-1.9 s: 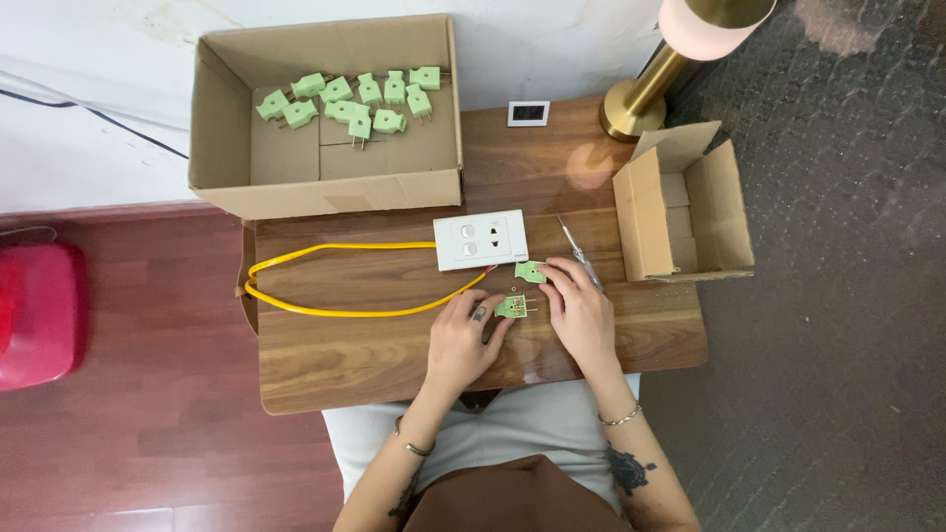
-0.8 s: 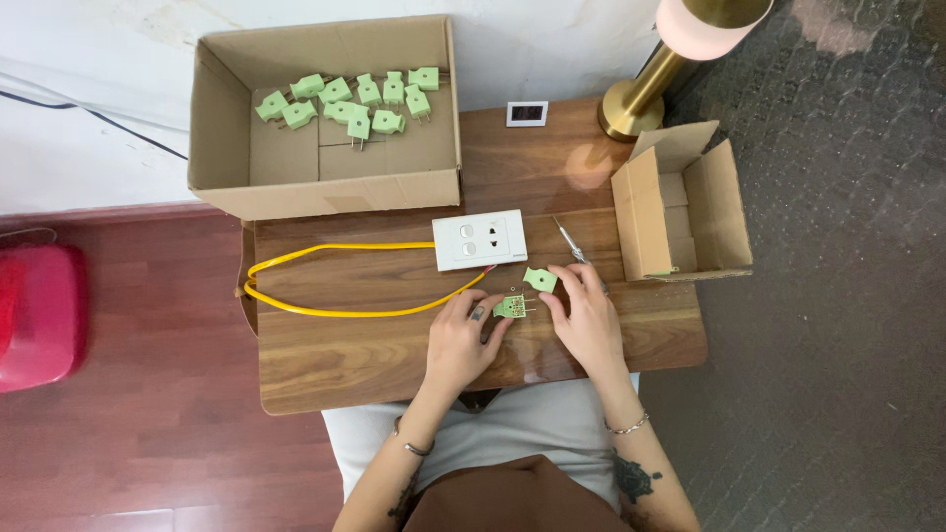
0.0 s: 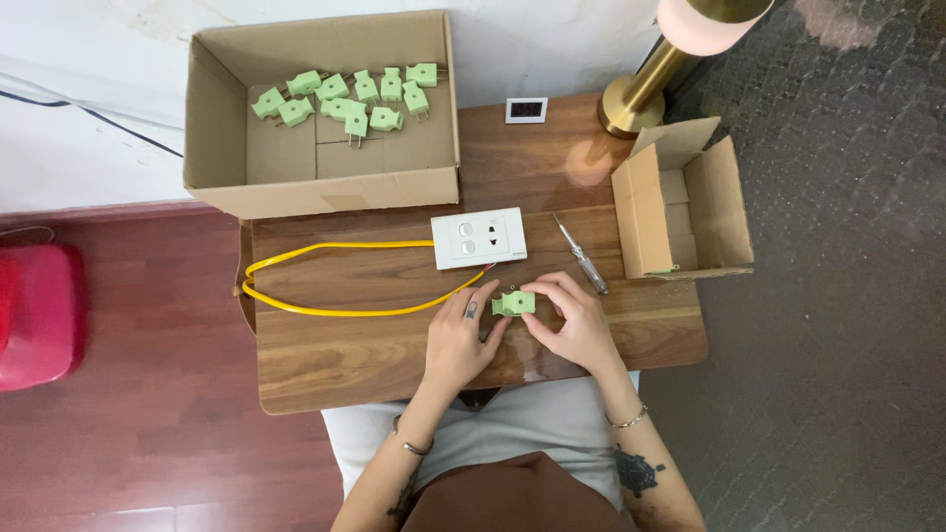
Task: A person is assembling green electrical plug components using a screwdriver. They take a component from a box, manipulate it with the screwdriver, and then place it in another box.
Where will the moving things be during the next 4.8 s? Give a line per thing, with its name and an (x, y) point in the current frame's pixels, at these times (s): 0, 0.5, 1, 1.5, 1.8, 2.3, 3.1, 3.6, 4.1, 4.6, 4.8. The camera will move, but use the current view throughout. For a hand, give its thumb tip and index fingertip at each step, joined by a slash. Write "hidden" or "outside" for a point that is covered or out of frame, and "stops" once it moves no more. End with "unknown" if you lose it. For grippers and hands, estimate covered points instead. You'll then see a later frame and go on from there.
left hand: (506, 318)/(497, 283) (505, 320)/(500, 292) (507, 319)/(500, 296) (504, 316)/(500, 305) (506, 317)/(505, 306) (517, 323)/(512, 288) (488, 312)/(489, 295) (480, 303)/(481, 296) (481, 306)/(481, 302) (508, 312)/(507, 307) (508, 312)/(509, 308)
right hand: (523, 317)/(523, 290) (517, 317)/(515, 293) (517, 315)/(515, 294) (518, 317)/(514, 303) (524, 317)/(523, 311) (522, 318)/(523, 313) (521, 315)/(522, 312) (521, 314)/(522, 309) (520, 314)/(521, 305) stops

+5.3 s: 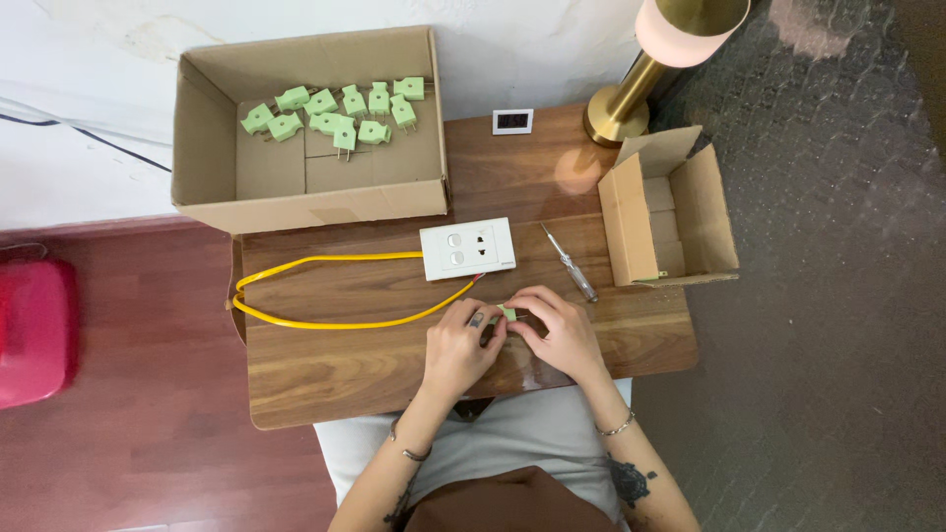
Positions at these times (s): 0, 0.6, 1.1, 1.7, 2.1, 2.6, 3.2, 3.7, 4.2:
green plug body with metal prongs: (507, 313) (505, 314) (506, 321) (498, 309) (496, 299) (495, 299) (496, 298) (503, 305) (503, 305)
right hand: (509, 323)/(508, 309) (508, 324)/(508, 309) (507, 334)/(502, 310) (526, 311)/(523, 289) (514, 307)/(517, 292) (518, 301)/(517, 296) (518, 300)/(517, 302) (513, 308)/(515, 309) (508, 310)/(519, 307)

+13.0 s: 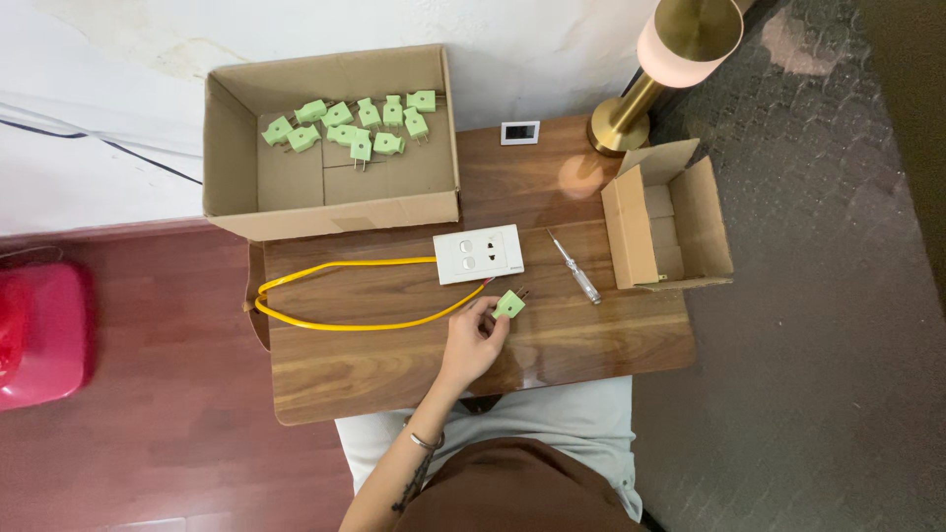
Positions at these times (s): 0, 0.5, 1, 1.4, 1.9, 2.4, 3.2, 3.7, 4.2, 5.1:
clear-handled screwdriver: (573, 266) (573, 266) (573, 266) (570, 268) (568, 280) (551, 329) (546, 326) (537, 329) stops

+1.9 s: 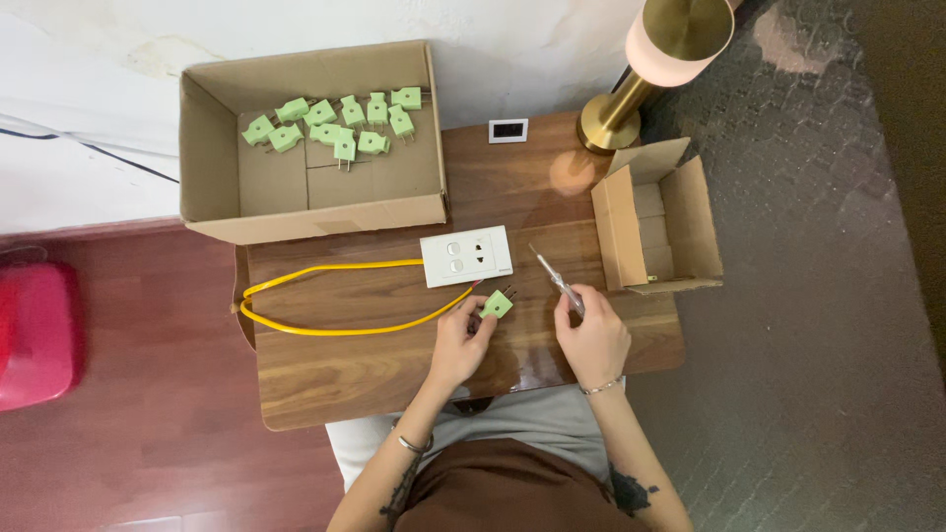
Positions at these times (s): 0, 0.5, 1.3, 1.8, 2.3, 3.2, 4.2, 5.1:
clear-handled screwdriver: (559, 281) (540, 334) (535, 330) stops
right hand: (564, 299)/(570, 295) (556, 348)/(551, 334) (557, 342)/(540, 333) (548, 355)/(527, 337) (540, 344)/(532, 344) (527, 343)/(537, 328) (531, 340)/(536, 320) (535, 335)/(532, 317)

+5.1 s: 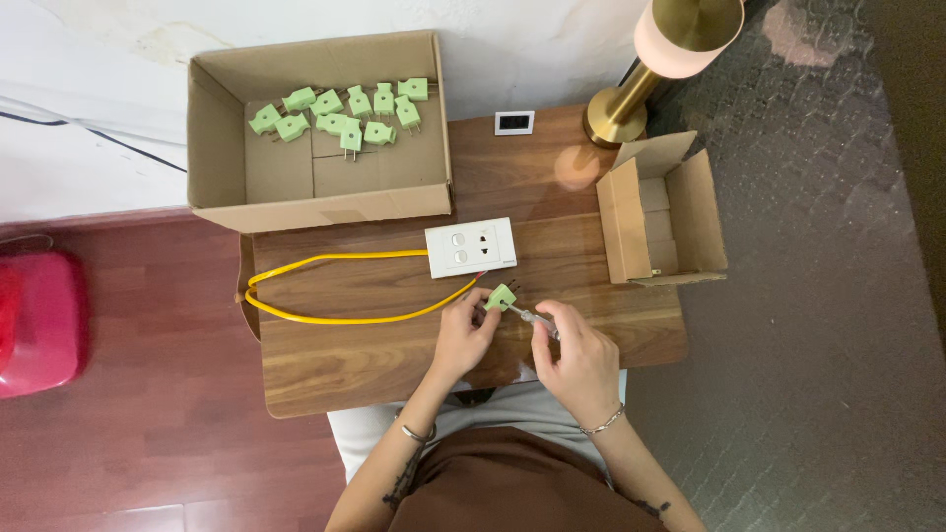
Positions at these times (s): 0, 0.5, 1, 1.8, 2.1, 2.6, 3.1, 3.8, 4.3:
right hand: (538, 325)/(535, 307) (534, 326)/(536, 311) (544, 325)/(540, 307) (543, 332)/(535, 310) (536, 325)/(540, 319) (541, 330)/(545, 324) (535, 329)/(544, 320) (540, 332)/(543, 324) (536, 325)/(553, 328)

